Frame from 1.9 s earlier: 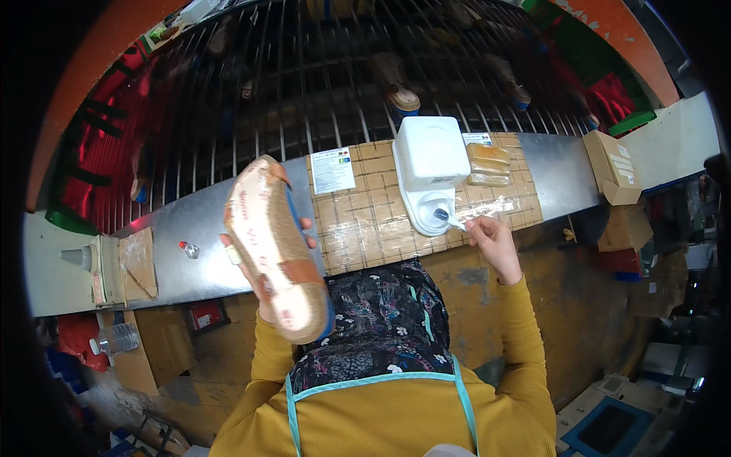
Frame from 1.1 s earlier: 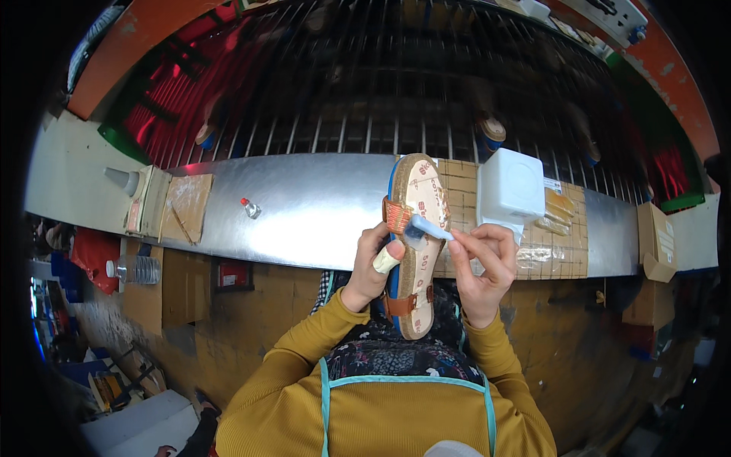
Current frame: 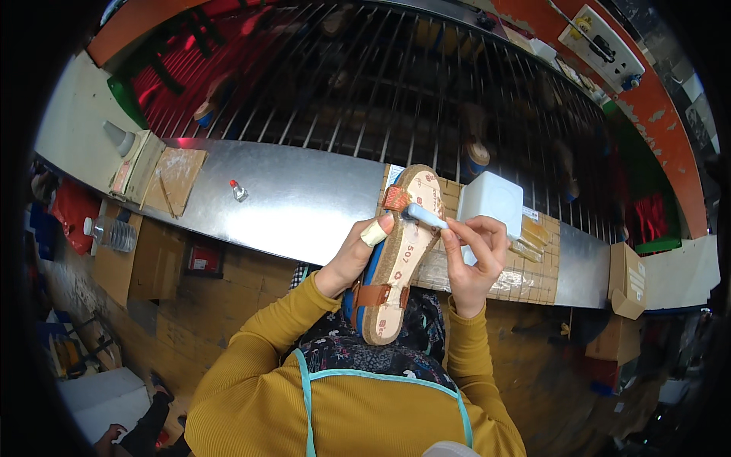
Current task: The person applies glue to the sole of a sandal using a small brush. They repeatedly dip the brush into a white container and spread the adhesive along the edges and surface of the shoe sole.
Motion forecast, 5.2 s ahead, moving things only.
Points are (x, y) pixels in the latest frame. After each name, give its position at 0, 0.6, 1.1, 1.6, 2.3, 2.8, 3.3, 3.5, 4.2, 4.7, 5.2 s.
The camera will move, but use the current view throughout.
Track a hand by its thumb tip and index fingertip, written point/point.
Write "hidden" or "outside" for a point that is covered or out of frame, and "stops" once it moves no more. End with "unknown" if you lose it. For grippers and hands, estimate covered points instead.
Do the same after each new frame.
tan-strapped sandal on blue last: (397, 254) (399, 239) (393, 223) (375, 218) (367, 211) (374, 208) (348, 191) (347, 190) (367, 194) (373, 198) (382, 211)
small pale blue glue brush: (433, 219) (425, 243) (415, 248) (402, 250) (392, 248) (407, 233) (394, 250) (384, 264) (393, 264) (386, 285) (393, 279)
left hand: (387, 212)/(413, 221) (386, 191)/(413, 196) (379, 170)/(412, 184) (351, 167)/(389, 171) (344, 166)/(376, 174) (348, 157)/(378, 163) (322, 161)/(346, 160) (319, 159)/(346, 159) (338, 139)/(377, 143) (349, 141)/(395, 149) (360, 153)/(405, 164)
right hand: (441, 233)/(448, 222) (431, 252)/(439, 240) (424, 257)/(430, 244) (414, 258)/(419, 246) (402, 257)/(406, 244) (411, 247)/(418, 236) (401, 264)/(409, 253) (396, 270)/(404, 255) (399, 273)/(404, 261) (395, 290)/(397, 276) (398, 284)/(405, 270)

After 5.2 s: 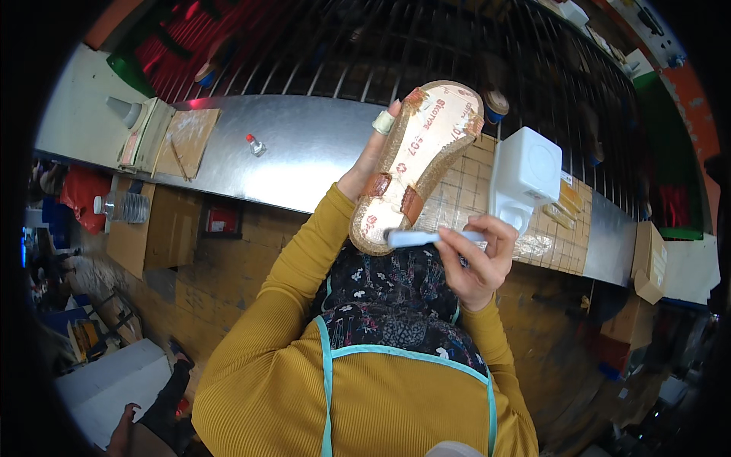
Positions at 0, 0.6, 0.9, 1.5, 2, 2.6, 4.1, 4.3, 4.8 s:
tan-strapped sandal on blue last: (413, 163) (410, 151) (385, 145) (390, 183) (355, 88) (339, 53) (322, 58) stops
tan-strapped sandal on blue last: (495, 97) (495, 97) (495, 97) (495, 97) (495, 97) (495, 97) hidden hidden (449, 60)
small pale blue glue brush: (427, 238) (414, 231) (414, 237) (444, 122) (476, 203) (480, 203) hidden hidden hidden
left hand: (390, 100)/(438, 113) (381, 92)/(423, 101) (350, 90)/(395, 95) (349, 135)/(396, 133) (323, 83)/(366, 94) (314, 70)/(336, 61) (449, 95)/(447, 89) (448, 91)/(451, 88) (441, 88)/(464, 100)
right hand: (432, 244)/(441, 229) (424, 240)/(431, 224) (422, 245)/(428, 233) (447, 147)/(452, 137) (483, 203)/(475, 200) (484, 203)/(478, 198) (477, 84)/(501, 89) (483, 81)/(505, 86) (505, 88)/(521, 92)

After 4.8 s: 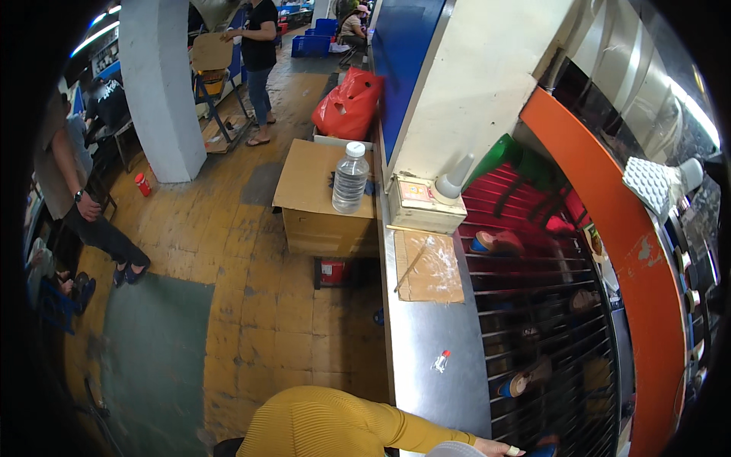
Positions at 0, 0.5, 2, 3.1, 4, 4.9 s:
tan-strapped sandal on blue last: (541, 449) outside outside outside outside outside
left hand: (518, 452)/outside outside outside outside outside outside/(487, 408)

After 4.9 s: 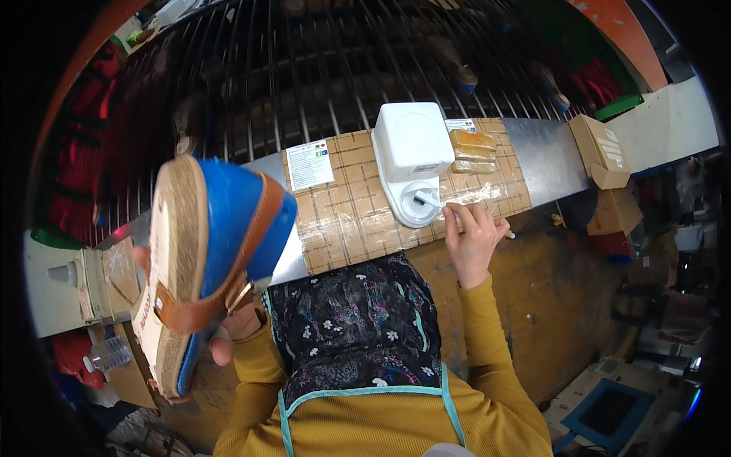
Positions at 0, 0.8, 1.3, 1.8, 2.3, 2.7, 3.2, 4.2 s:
tan-strapped sandal on blue last: (206, 274) (293, 255) (317, 252) (304, 266) (302, 267) (304, 264) (305, 260) (292, 256)
small pale blue glue brush: (440, 207) (440, 209) (346, 228) (332, 185) (331, 199) (335, 211) (333, 197) (338, 251)
left hand: (211, 355)/(150, 255) (265, 245)/(256, 203) (319, 244)/(287, 234) (309, 252)/(290, 251) (308, 252)/(289, 246) (312, 251)/(290, 238) (312, 248)/(289, 238) (303, 247)/(266, 230)
right hand: (446, 211)/(448, 209) (451, 211)/(448, 213) (356, 237)/(359, 221) (344, 195)/(344, 179) (346, 205)/(341, 189) (351, 215)/(346, 199) (352, 204)/(348, 185) (350, 248)/(346, 234)

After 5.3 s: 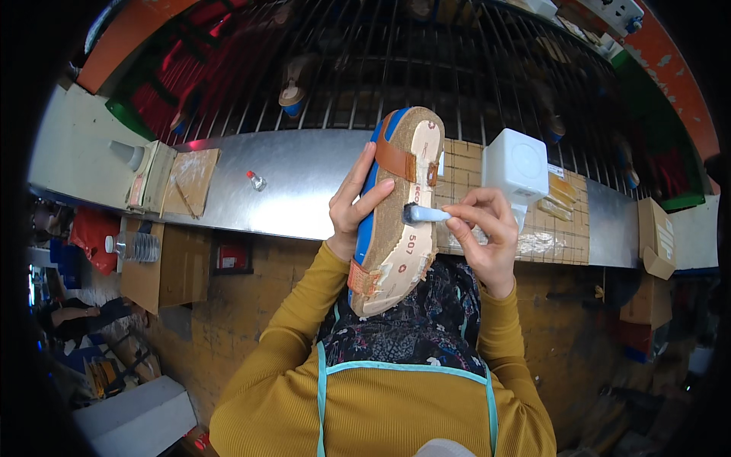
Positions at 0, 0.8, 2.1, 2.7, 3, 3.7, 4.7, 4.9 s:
tan-strapped sandal on blue last: (396, 213) (401, 193) (377, 171) (359, 177) (365, 175) (373, 183) (365, 176) (361, 175)
small pale blue glue brush: (436, 215) (430, 243) (438, 202) (422, 183) (430, 208) (413, 212) (425, 223) (420, 222)
left hand: (400, 202)/(394, 182) (408, 181)/(400, 152) (389, 172)/(364, 136) (356, 175)/(349, 152) (371, 171)/(342, 144) (385, 176)/(358, 149) (379, 170)/(348, 138) (377, 171)/(347, 141)
right hand: (445, 221)/(447, 208) (436, 249)/(441, 233) (401, 239)/(432, 226) (392, 223)/(413, 210) (434, 220)/(426, 216) (422, 223)/(426, 210) (432, 230)/(433, 218) (430, 234)/(433, 221)

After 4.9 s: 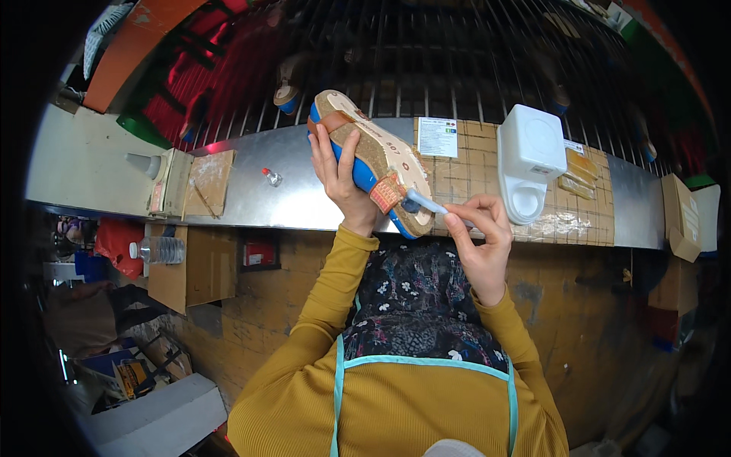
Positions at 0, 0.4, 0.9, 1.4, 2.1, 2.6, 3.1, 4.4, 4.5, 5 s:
tan-strapped sandal on blue last: (372, 163) (370, 163) (379, 156) (383, 156) (382, 167) (390, 180) (383, 178) (404, 206) (421, 205) (426, 208)
small pale blue glue brush: (434, 207) (428, 215) (439, 212) (420, 239) (413, 248) (434, 225) (426, 230) (529, 218) (526, 200) (460, 190)
left hand: (389, 158)/(354, 130) (384, 156)/(349, 130) (382, 147)/(348, 121) (401, 155)/(357, 116) (419, 178)/(374, 122) (411, 178)/(388, 129) (425, 191)/(383, 133) (362, 179)/(396, 172) (387, 177)/(419, 176) (417, 207)/(424, 185)
right hand: (445, 219)/(448, 205) (437, 225)/(444, 208) (443, 225)/(451, 210) (433, 238)/(433, 222) (433, 246)/(430, 233) (441, 232)/(445, 217) (438, 241)/(442, 223) (537, 221)/(532, 225) (531, 209)/(533, 205) (470, 203)/(474, 189)

